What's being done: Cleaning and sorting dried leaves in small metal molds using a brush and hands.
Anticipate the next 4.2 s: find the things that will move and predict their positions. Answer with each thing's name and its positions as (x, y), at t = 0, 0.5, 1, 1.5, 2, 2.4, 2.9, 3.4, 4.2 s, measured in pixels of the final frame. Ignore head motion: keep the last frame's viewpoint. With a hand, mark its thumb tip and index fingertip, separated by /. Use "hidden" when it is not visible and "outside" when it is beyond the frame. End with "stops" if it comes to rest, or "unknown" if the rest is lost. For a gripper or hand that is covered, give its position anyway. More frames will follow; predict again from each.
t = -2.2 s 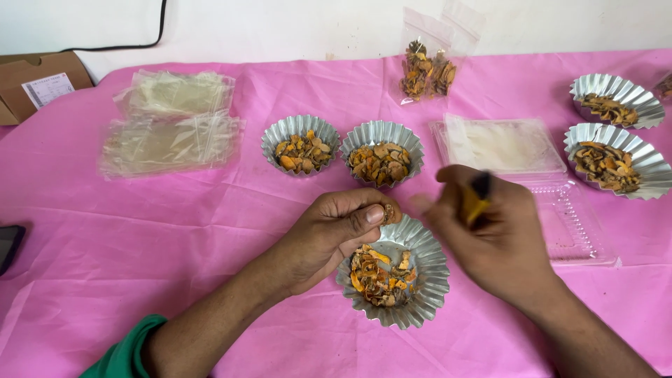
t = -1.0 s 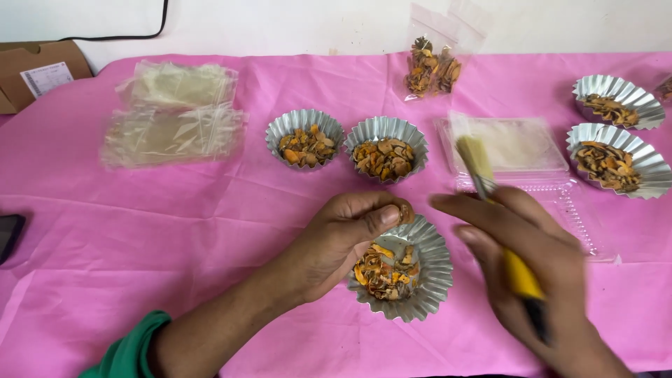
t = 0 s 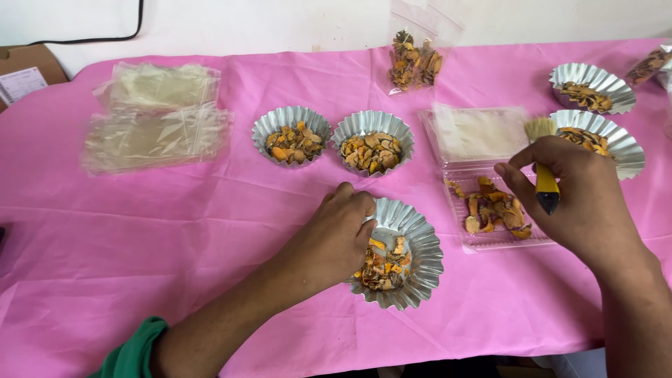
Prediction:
yellow-handled paintbrush: (545, 168) (402, 217) (408, 214) (446, 185) (439, 191) (439, 190) (449, 190) (449, 199) (445, 206)
small orange dried slice: hidden hidden hidden (393, 201) (391, 204) (391, 199) (393, 199) (395, 216) (393, 209)
left hand: (371, 224)/(363, 233) (348, 233)/(375, 218) (361, 216)/(361, 230) (378, 199)/(381, 211) (389, 206)/(385, 221) (387, 204)/(389, 211) (390, 203)/(399, 205) (389, 226)/(402, 222) (383, 207)/(394, 210)
right hand: (500, 173)/(508, 177) (407, 249)/(393, 251) (378, 249)/(387, 248) (396, 202)/(395, 200) (395, 203)/(397, 203) (396, 208)/(397, 202) (398, 210)/(403, 203) (401, 225)/(405, 207) (397, 219)/(407, 203)

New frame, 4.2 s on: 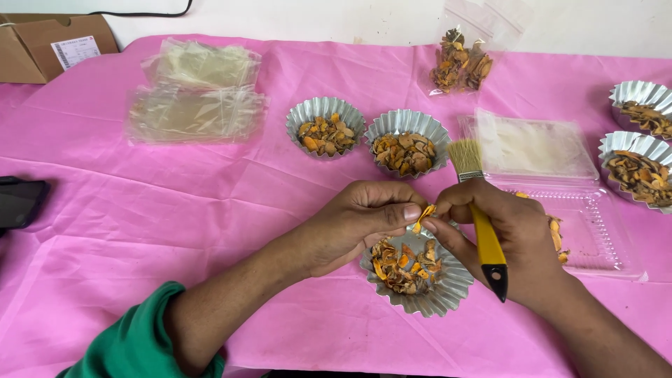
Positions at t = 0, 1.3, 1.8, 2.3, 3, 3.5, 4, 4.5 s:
yellow-handled paintbrush: (481, 220) (504, 207) (488, 226) (489, 218) (550, 233) (563, 225) (497, 220) (488, 225)
small orange dried slice: (424, 216) (429, 208) (423, 205) (425, 214) (409, 207) (410, 196) (424, 206) (438, 216)
left hand: (415, 213)/(426, 218) (424, 220)/(424, 218) (411, 220)/(418, 207) (427, 226)/(430, 219) (420, 223)/(417, 216) (415, 205)/(419, 196) (422, 208)/(407, 215) (423, 214)/(426, 227)
right hand: (427, 228)/(440, 212) (440, 213)/(444, 212) (445, 242)/(438, 237) (438, 220)/(433, 224) (540, 207)/(485, 206) (586, 207)/(523, 197) (436, 232)/(437, 185) (433, 228)/(439, 204)

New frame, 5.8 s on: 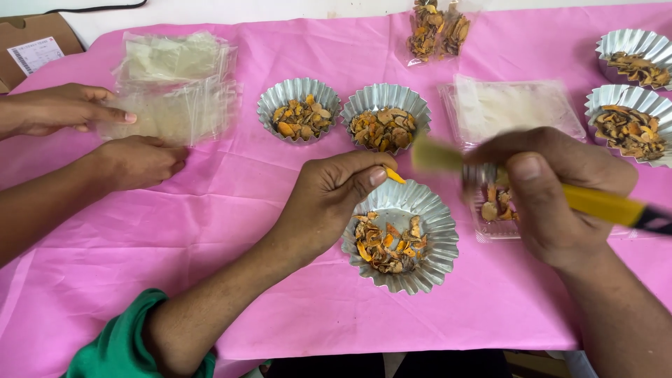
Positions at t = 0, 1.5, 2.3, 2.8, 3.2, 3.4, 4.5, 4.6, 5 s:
yellow-handled paintbrush: (551, 192) (442, 212) (469, 190) (480, 192) (475, 195) (474, 194) (523, 249) (530, 236) (528, 247)
long curved orange dried strip: hidden hidden (399, 203) (411, 207) (408, 213) (405, 208) (388, 170) stops
left hand: (383, 172)/(400, 171) (365, 239)/(354, 252) (405, 187)/(373, 212) (404, 206)/(402, 216) (400, 209)/(396, 220) (398, 206)/(402, 211) (381, 177)/(373, 188) (381, 177)/(374, 188) (378, 176)/(386, 171)
right hand: (508, 163)/(477, 181) (416, 233)/(406, 224) (414, 200)/(412, 184) (419, 204)/(418, 183) (417, 196)/(418, 185) (418, 196)/(419, 176) (468, 218)/(446, 212) (498, 213)/(472, 197) (510, 223)/(482, 200)

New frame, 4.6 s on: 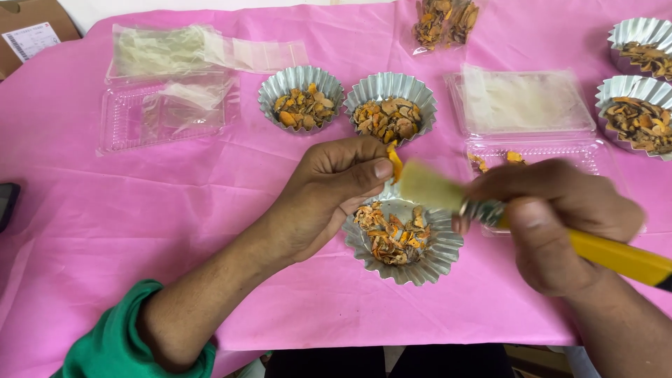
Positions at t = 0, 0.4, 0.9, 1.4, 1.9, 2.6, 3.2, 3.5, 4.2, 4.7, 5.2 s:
yellow-handled paintbrush: (541, 231) (539, 242) (563, 215) (572, 191) (495, 189) (482, 214) (550, 199) (538, 210) (541, 185) (510, 198) (643, 162)
long curved orange dried strip: (395, 163) (398, 165) (425, 190) (414, 185) (414, 177) (416, 179) (398, 177) (401, 178) (412, 186) (426, 200) hidden
left hand: (387, 168)/(380, 180) (384, 168)/(392, 163) (411, 205)/(414, 204) (408, 193)/(401, 206) (408, 196)/(406, 195) (396, 174)/(414, 180) (394, 170)/(381, 188) (396, 170)/(387, 188) (406, 178)/(401, 192) (417, 195)/(421, 198) (396, 217)/(384, 225)
right hand: (509, 207)/(481, 190) (521, 217)/(491, 193) (571, 194)/(520, 174) (539, 159)/(505, 151) (421, 192)/(416, 177) (436, 191)/(440, 182) (496, 198)/(521, 152) (488, 208)/(487, 181) (490, 150)/(473, 151) (431, 191)/(435, 198) (555, 143)/(582, 173)

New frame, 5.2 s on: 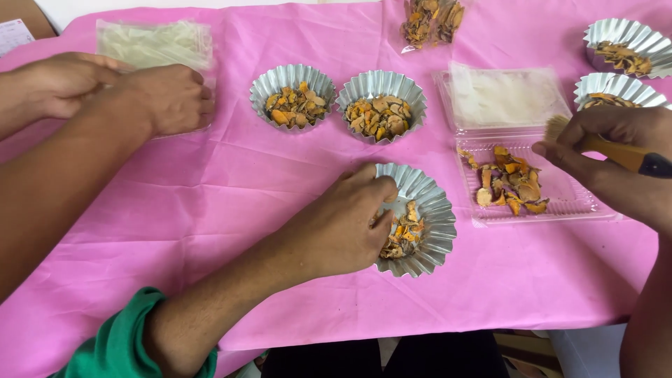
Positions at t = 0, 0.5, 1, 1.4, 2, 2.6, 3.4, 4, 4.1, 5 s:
yellow-handled paintbrush: (617, 151) (491, 185) (453, 190) (469, 198) (551, 198) (501, 235) (481, 244) (503, 259) (486, 250) (489, 190)
oval orange-brown dried slice: hidden hidden (400, 182) (410, 186) (396, 166) (388, 153) (385, 154) (387, 161) (387, 156) (410, 187)
left hand: (390, 211)/(378, 219) (388, 206)/(374, 222) (401, 178)/(413, 179) (402, 187)/(425, 180) (387, 164)/(393, 176) (384, 155)/(401, 165) (376, 157)/(390, 158) (377, 160)/(390, 155) (381, 163)/(393, 157) (404, 182)/(411, 188)
right hand: (537, 136)/(562, 163) (439, 177)/(424, 173) (401, 206)/(399, 164) (417, 201)/(410, 171) (534, 162)/(501, 150) (461, 205)/(441, 186) (462, 231)/(444, 202) (476, 223)/(445, 205) (461, 225)/(436, 201) (449, 184)/(433, 154)

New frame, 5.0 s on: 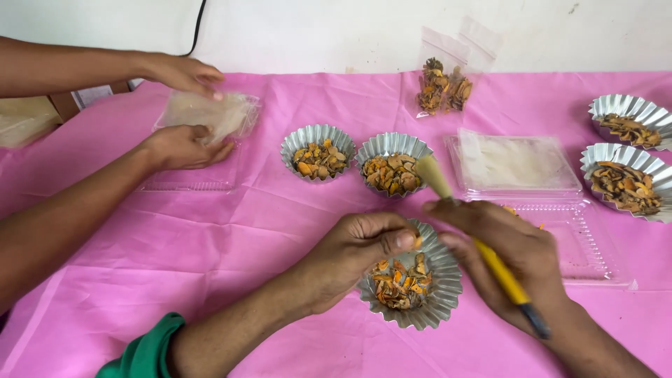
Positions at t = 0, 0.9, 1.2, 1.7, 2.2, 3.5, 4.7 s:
yellow-handled paintbrush: (485, 250) (450, 266) (527, 269) (550, 278) (501, 294) (573, 217) (476, 236)
oval orange-brown dried slice: (417, 242) (406, 221) (400, 219) (403, 223) (401, 217) hidden hidden
left hand: (411, 236)/(418, 242) (408, 226)/(428, 236) (401, 222)/(417, 229) (403, 223)/(425, 225) (396, 220)/(417, 223) (395, 251)/(393, 247) (411, 236)/(408, 252)
right hand: (449, 242)/(436, 214) (426, 254)/(416, 230) (485, 249)/(478, 225) (491, 259)/(485, 233) (457, 272)/(444, 252) (541, 226)/(524, 213) (426, 252)/(425, 231)

